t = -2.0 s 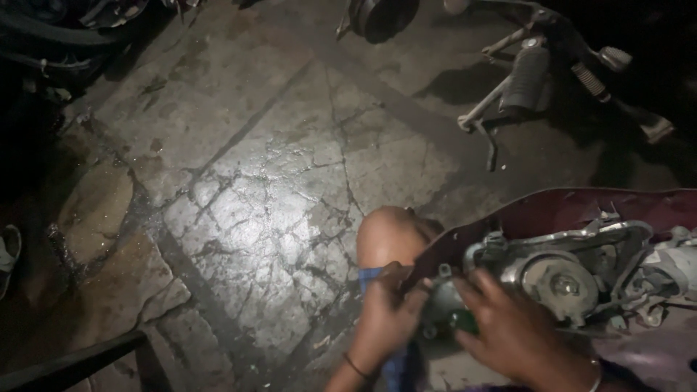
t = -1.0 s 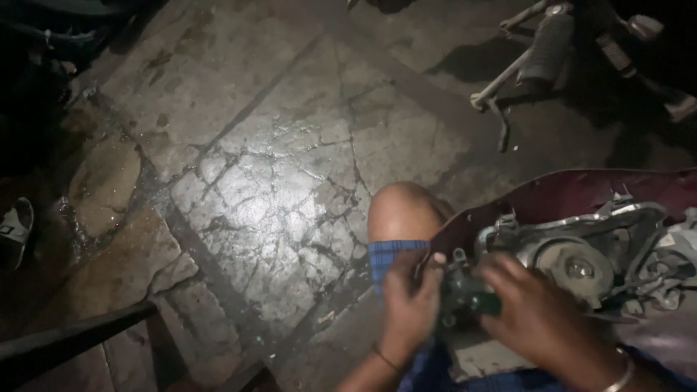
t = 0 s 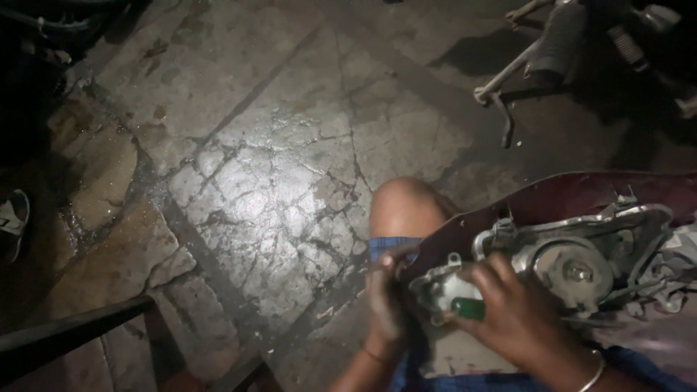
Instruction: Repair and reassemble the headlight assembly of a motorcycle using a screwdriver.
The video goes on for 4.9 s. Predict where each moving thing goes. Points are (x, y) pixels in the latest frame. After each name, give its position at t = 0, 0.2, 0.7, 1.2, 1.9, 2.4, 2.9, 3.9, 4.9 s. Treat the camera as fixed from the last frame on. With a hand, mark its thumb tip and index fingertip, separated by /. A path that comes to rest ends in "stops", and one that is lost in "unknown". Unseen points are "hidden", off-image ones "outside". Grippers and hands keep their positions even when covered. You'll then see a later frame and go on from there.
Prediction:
green-handled screwdriver: (472, 309) (470, 307) (476, 301) (488, 298) (481, 307) (488, 314) (482, 316) (476, 316) hidden
left hand: (386, 259)/(417, 250) (375, 261)/(404, 249) (430, 278)/(411, 252) (441, 260)/(432, 240) (430, 278)/(427, 246) (427, 286)/(415, 257) (357, 264)/(377, 245) (420, 300)/(422, 272) (452, 308)/(452, 278)
right hand: (452, 321)/(461, 270) (446, 319)/(459, 266) (465, 318)/(461, 266) (483, 313)/(467, 260) (475, 321)/(455, 264) (476, 330)/(457, 269) (470, 329)/(455, 268) (486, 329)/(463, 278) (507, 316)/(468, 271)

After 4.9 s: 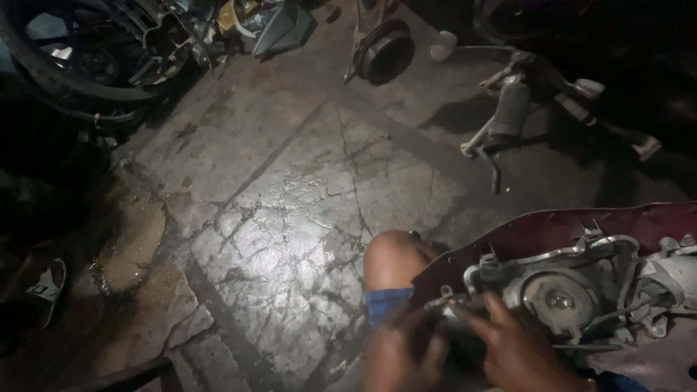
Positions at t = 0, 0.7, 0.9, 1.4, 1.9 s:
maroon motorcycle headlight assembly: (559, 294) (553, 292) (550, 295) (548, 297) (537, 289)
green-handled screwdriver: hidden hidden hidden (497, 336) (608, 355)
left hand: (439, 341)/(436, 312) (434, 352)/(444, 346) (437, 344)/(450, 341) (442, 333)/(443, 323) (433, 316)/(437, 314)
right hand: (501, 353)/(459, 310) (500, 350)/(454, 301) (499, 360)/(457, 312) (484, 350)/(470, 318) (679, 312)/(672, 315)

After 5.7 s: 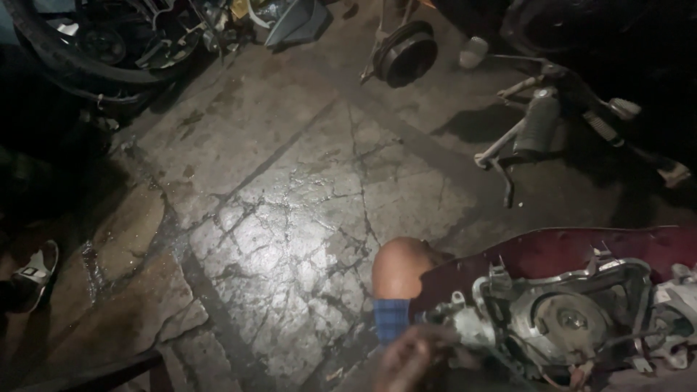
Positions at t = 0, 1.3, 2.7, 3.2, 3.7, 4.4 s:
maroon motorcycle headlight assembly: (573, 311) (568, 305) (560, 304) (567, 302) (568, 306) (571, 312)
green-handled screwdriver: hidden hidden hidden (584, 343) (620, 335) hidden
left hand: (427, 350)/(450, 343) (443, 325)/(424, 302) (437, 324)/(427, 315) (439, 322)/(425, 305) (449, 324)/(426, 303) (446, 322)/(430, 308)
right hand: (663, 371)/(659, 354) (496, 352)/(497, 344) (633, 359)/(617, 339) (642, 372)/(622, 351) (645, 362)/(630, 342) (566, 351)/(500, 306)

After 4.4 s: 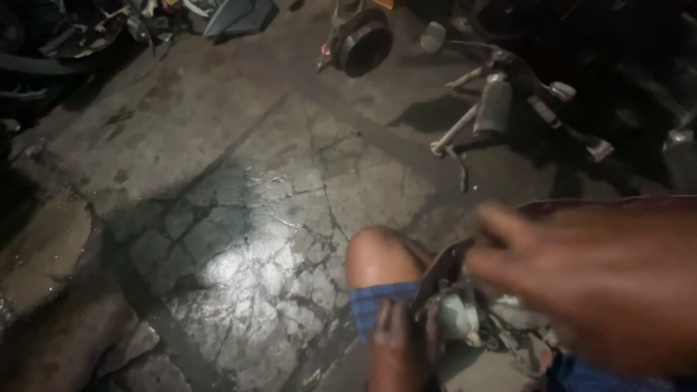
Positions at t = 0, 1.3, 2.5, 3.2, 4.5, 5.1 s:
green-handled screwdriver: hidden hidden (533, 266) (546, 276) hidden (531, 254)
left hand: (428, 315)/(412, 303) (432, 304)/(417, 298) (433, 308)/(420, 290) (436, 310)/(424, 292) (431, 295)/(420, 287) (437, 302)/(425, 292)
right hand: (554, 329)/(487, 293) (533, 321)/(517, 275) (535, 285)/(567, 298) (590, 306)/(528, 272) (561, 313)/(552, 275) (542, 282)/(560, 277)

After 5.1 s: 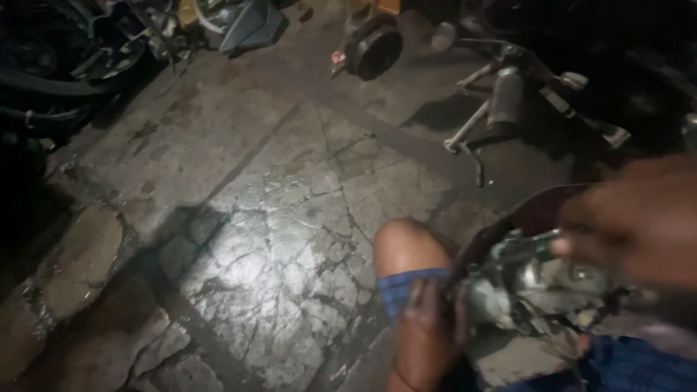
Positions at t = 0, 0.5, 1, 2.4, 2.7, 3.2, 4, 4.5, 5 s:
maroon motorcycle headlight assembly: (574, 271) (539, 271) (559, 276) (584, 276) (582, 280) (552, 246) (539, 259) (542, 256) (545, 259)
green-handled screwdriver: (550, 242) (551, 251) (553, 260) hidden hidden (595, 304) (566, 261) stops
left hand: (458, 295)/(446, 286) (462, 293)/(447, 279) (459, 293)/(442, 285) (460, 295)/(447, 286) (460, 294)/(446, 290) (436, 317)/(425, 295) (443, 356)/(421, 325) (442, 339)/(423, 314) (421, 344)/(409, 316)

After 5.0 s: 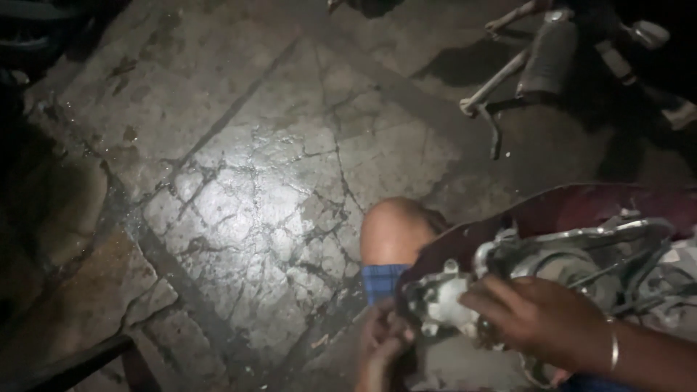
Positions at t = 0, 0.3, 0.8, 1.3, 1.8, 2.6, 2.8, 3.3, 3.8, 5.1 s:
maroon motorcycle headlight assembly: (566, 269) (574, 285) (576, 286) (583, 279) (592, 290) (572, 284) (577, 285) (578, 284) (578, 284) (570, 287)
green-handled screwdriver: (594, 278) (593, 301) (596, 302) (605, 295) (557, 317) (488, 348) (481, 348) (493, 337) (480, 335) (483, 325)
left hand: (407, 339)/(399, 303) (345, 322)/(350, 296) (356, 318)/(365, 289) (391, 330)/(398, 317) (444, 361)/(457, 341) (387, 326)/(396, 316) (410, 321)/(410, 308) (459, 353)/(434, 297) (438, 347)/(426, 294) (441, 339)/(432, 289)
right hand: (506, 330)/(462, 297) (506, 340)/(469, 305) (509, 331)/(471, 295) (519, 331)/(477, 293) (501, 369)/(465, 336) (471, 356)/(461, 327) (469, 354)/(457, 332) (477, 347)/(469, 322) (467, 349)/(460, 323) (462, 329)/(460, 311)

